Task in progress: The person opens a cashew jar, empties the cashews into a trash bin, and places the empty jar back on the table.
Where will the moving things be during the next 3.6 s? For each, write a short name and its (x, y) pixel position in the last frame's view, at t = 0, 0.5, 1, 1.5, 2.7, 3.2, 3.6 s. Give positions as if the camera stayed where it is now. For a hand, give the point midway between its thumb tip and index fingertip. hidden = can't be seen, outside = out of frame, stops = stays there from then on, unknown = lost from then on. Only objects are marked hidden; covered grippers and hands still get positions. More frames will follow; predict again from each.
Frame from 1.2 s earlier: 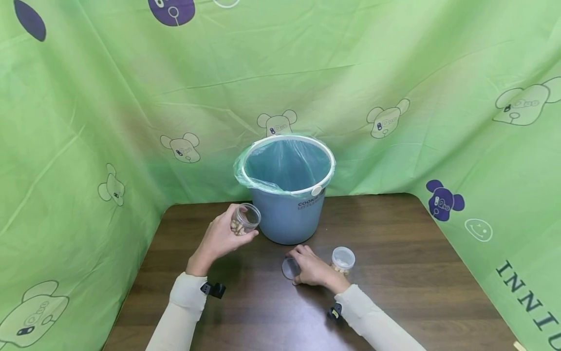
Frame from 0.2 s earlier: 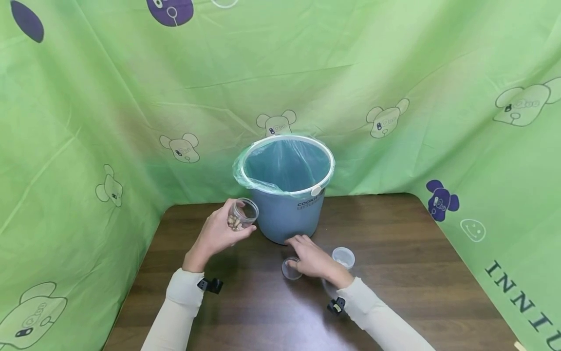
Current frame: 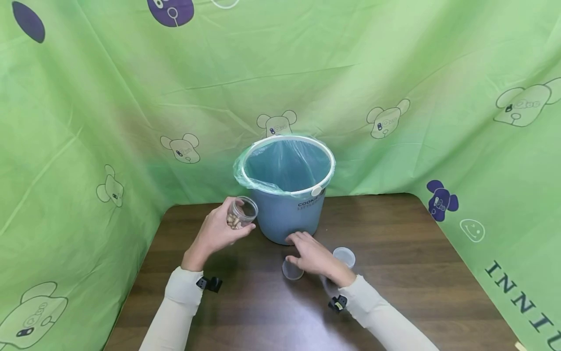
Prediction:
clear plastic cashew jar: (241, 213) (238, 210) (236, 204) (237, 201) (236, 192) stops
left hand: (263, 215) (261, 212) (259, 207) (259, 203) (259, 194) stops
right hand: (302, 249) (304, 239) (314, 228) (329, 215) (349, 161) (341, 151) (334, 149)

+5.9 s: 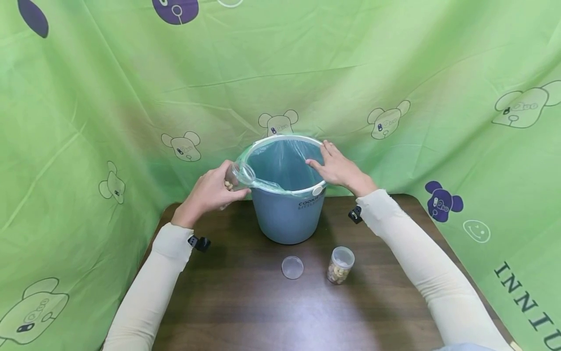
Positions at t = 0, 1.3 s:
clear plastic cashew jar: (238, 176) (247, 165)
left hand: (259, 182) (265, 171)

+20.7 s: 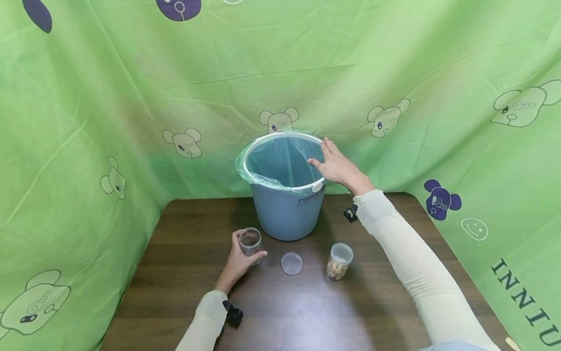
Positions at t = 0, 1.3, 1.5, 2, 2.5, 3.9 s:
left hand: (270, 241) (268, 226) (270, 225) (277, 223) (284, 224) (299, 230)

